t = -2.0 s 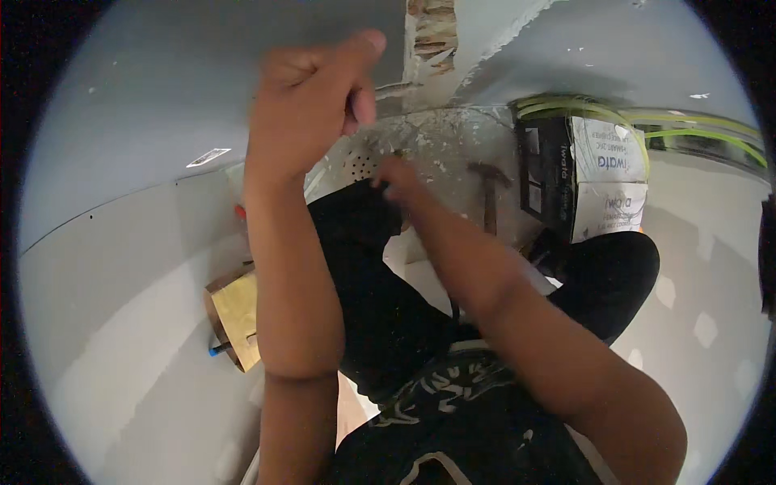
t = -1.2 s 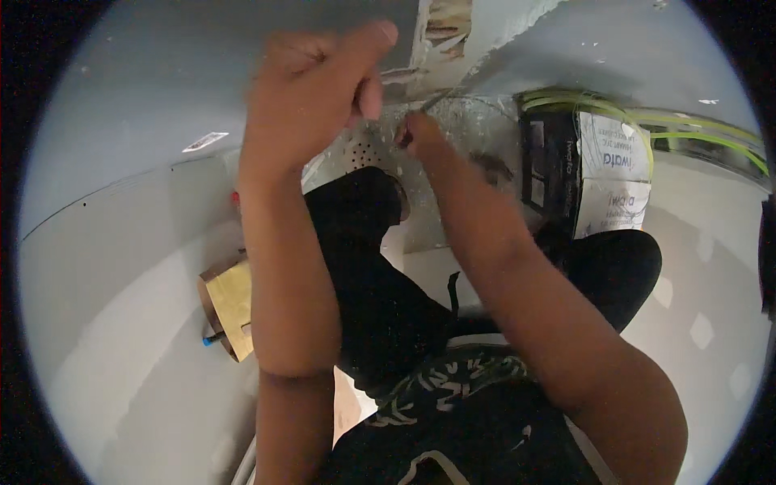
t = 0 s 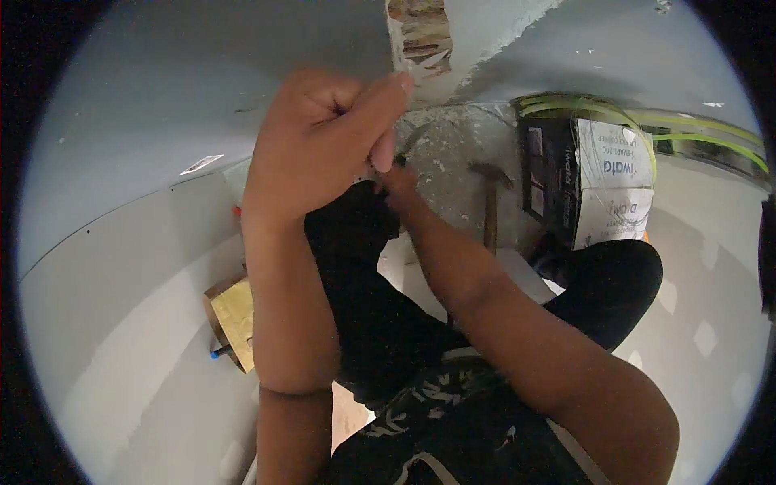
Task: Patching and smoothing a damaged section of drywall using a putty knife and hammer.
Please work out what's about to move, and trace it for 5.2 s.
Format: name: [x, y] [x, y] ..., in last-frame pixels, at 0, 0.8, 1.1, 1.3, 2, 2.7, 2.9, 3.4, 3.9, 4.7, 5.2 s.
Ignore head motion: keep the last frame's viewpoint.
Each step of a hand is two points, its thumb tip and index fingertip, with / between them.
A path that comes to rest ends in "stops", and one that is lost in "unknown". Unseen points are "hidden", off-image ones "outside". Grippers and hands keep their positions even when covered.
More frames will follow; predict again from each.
putty knife with black and yellow handle: [405, 150] [414, 124] [397, 145] [431, 118] hidden hidden hidden [399, 164] [399, 165] [382, 137] [426, 117]
left hand: [395, 88]/[366, 157] [383, 102]/[353, 172] [398, 101]/[366, 169] [404, 95]/[368, 167] [421, 108]/[381, 177] [401, 110]/[371, 180] [434, 106]/[394, 172] [400, 136]/[373, 196] [389, 131]/[368, 185] [396, 119]/[375, 175] [411, 122]/[386, 176]
right hand: [367, 175]/[370, 174] [394, 123]/[390, 127] [380, 165]/[381, 157] [391, 147]/[391, 142] [380, 159]/[382, 154] [378, 166]/[382, 159] [373, 174]/[376, 167] [372, 171]/[376, 169] [389, 162]/[393, 166] [355, 155]/[356, 155] [397, 141]/[398, 142]

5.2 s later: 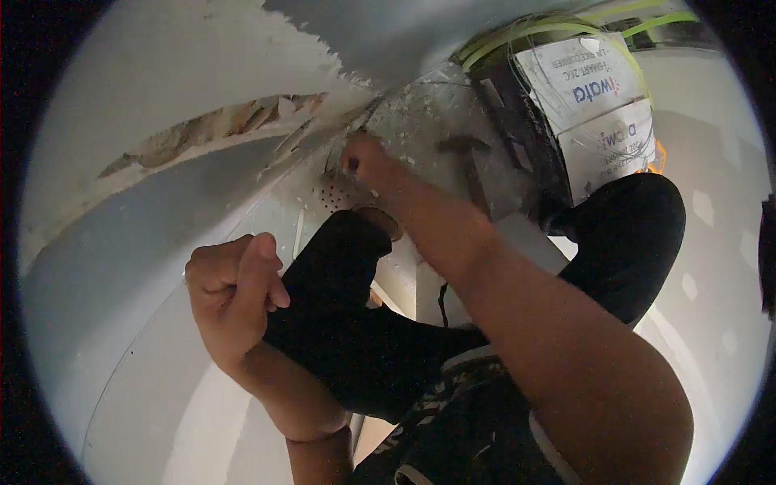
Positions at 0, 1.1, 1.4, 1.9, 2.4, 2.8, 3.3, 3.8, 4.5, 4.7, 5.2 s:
putty knife with black and yellow handle: [365, 124] [346, 175] [353, 163] [337, 186] [358, 134] [388, 143] [374, 127] [368, 135] [414, 106] [366, 135] [381, 130]
left hand: [263, 231]/[273, 286] [270, 247]/[276, 302] [267, 246]/[275, 302] [264, 254]/[271, 306] [279, 244]/[279, 298] [288, 227]/[291, 285] [298, 226]/[296, 283] [293, 246]/[294, 304] [327, 209]/[316, 269] [277, 260]/[282, 306] [302, 243]/[297, 294]
right hand: [349, 160]/[350, 162] [336, 195]/[337, 193] [347, 196]/[346, 194] [330, 220]/[326, 214] [343, 137]/[347, 138] [393, 151]/[403, 142] [378, 137]/[383, 126] [373, 143]/[378, 138] [423, 107]/[433, 99] [378, 145]/[385, 136] [386, 137]/[393, 135]

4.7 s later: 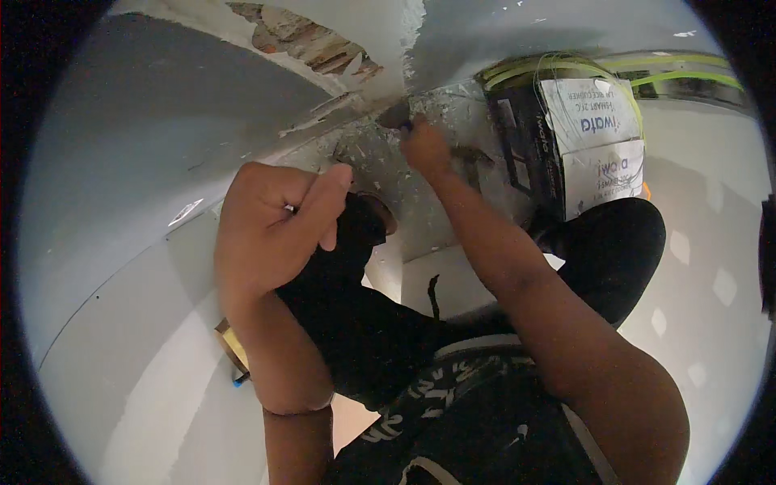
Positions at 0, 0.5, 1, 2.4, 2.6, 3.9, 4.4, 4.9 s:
putty knife with black and yellow handle: [400, 119] [416, 117] [392, 130] [404, 107] [409, 118] [403, 116] [423, 109] [431, 150]
left hand: [345, 168]/[324, 225] [380, 158]/[350, 212] [357, 185]/[330, 248] [393, 176]/[363, 228] [391, 186]/[357, 229] [406, 216]/[358, 233] [422, 170]/[415, 154] [399, 121]/[385, 120]
right hand: [409, 130]/[416, 125] [419, 125]/[425, 125] [397, 133]/[406, 134] [411, 103]/[417, 102] [411, 118]/[418, 115] [407, 121]/[415, 117] [429, 112]/[437, 106] [430, 151]/[415, 162]

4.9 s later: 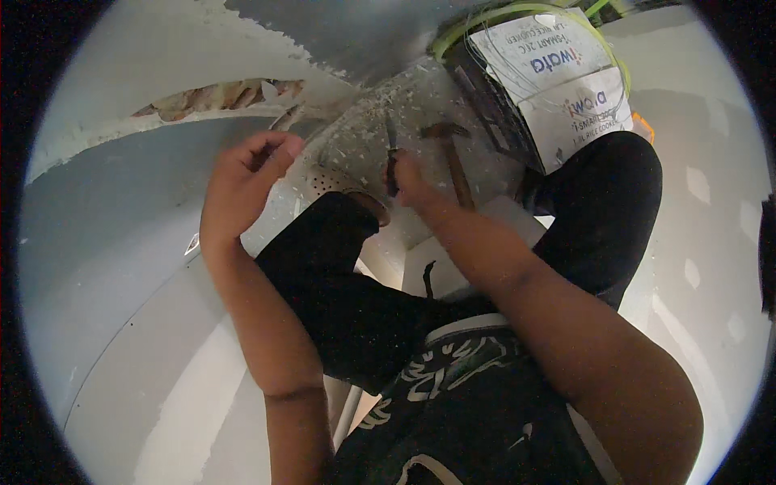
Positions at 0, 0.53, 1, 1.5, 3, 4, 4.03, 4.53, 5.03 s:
putty knife with black and yellow handle: [392, 144] [339, 173] [359, 97] [345, 128] [363, 165] [342, 187] [349, 159] [342, 114] [343, 102]
left hand: [294, 142]/[292, 143] [264, 163]/[268, 158] [252, 171]/[260, 159] [255, 164]/[262, 155] [261, 166]/[267, 162] [246, 210]/[252, 212] [248, 196]/[255, 199] [247, 189]/[255, 200] [243, 175]/[254, 184]
right hand: [390, 145]/[380, 160] [322, 173]/[327, 179] [324, 103]/[337, 106] [319, 134]/[333, 130] [345, 169]/[352, 165] [319, 199]/[333, 187] [324, 178]/[336, 171] [311, 149]/[318, 141] [310, 134]/[317, 130]

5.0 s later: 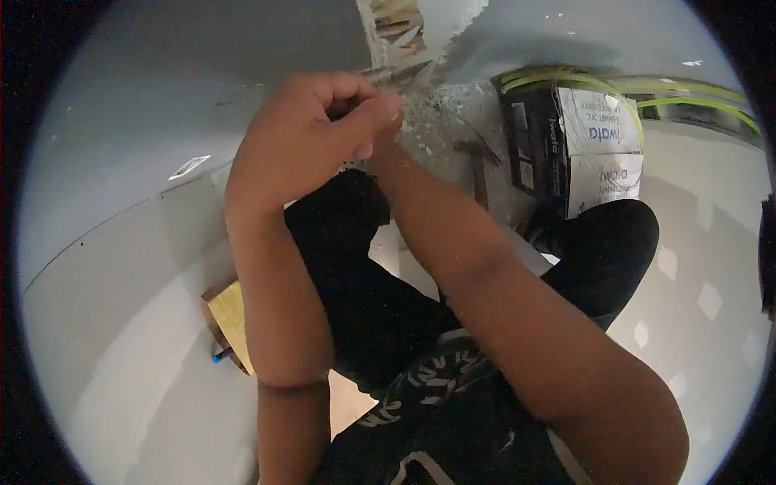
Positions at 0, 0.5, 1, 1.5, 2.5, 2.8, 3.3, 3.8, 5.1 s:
putty knife with black and yellow handle: [407, 87] [414, 103] [340, 110] [407, 58] [390, 67] [378, 77] [394, 73] [392, 73] [401, 79]
claw hammer with wooden handle: [480, 182] [480, 182] [480, 182] [480, 181] [454, 118] [455, 131] [453, 110] [468, 134] [462, 126]
left hand: [395, 96]/[384, 114] [391, 101]/[376, 112] [398, 108]/[388, 114] outside/[450, 93] outside/[418, 99] [370, 11]/[414, 92] [381, 12]/[415, 92] [369, 8]/[417, 108] [392, 8]/[407, 110]
right hand: [362, 103]/[367, 102] [390, 110]/[391, 114] [418, 186]/[420, 171] [457, 176]/[464, 177] [415, 124]/[418, 119] [415, 126]/[416, 127] [417, 127]/[420, 121] [414, 128]/[415, 124] [408, 141]/[409, 135]

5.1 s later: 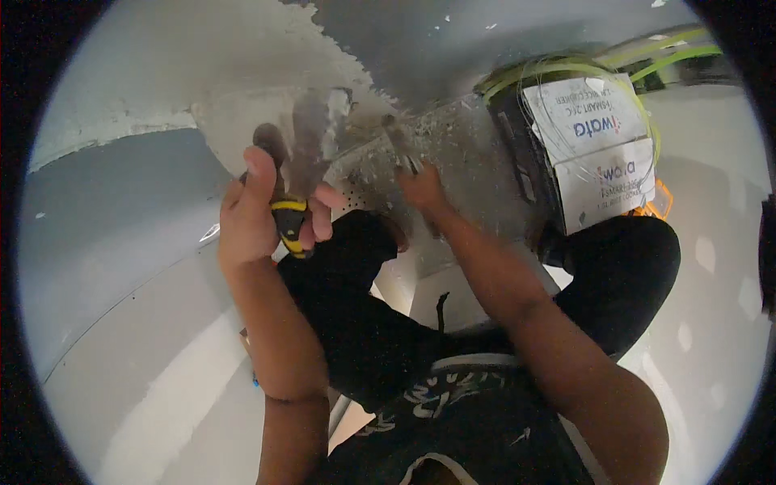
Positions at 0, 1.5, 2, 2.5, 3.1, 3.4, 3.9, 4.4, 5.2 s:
putty knife with black and yellow handle: [283, 176] [279, 165] [263, 177] [260, 178] [257, 178] [258, 177] [248, 189] [263, 177] [209, 235]
claw hammer with wooden handle: [410, 165] [413, 142] [388, 150] [414, 155] [413, 153] [407, 154] [407, 169] [397, 160] [412, 171]
left hand: [233, 137]/[316, 186] [220, 146]/[313, 188] [213, 160]/[300, 184] [199, 176]/[293, 179] [198, 168]/[295, 178] [194, 173]/[298, 191] [181, 192]/[299, 215] [193, 176]/[302, 205] [160, 225]/[249, 226]
right hand: [398, 170]/[400, 163] [392, 146]/[397, 142] [380, 162]/[383, 154] [379, 153]/[382, 150] [380, 150]/[385, 144] [376, 156]/[378, 155] [365, 157]/[368, 156] [382, 155]/[390, 161] [419, 135]/[417, 139]

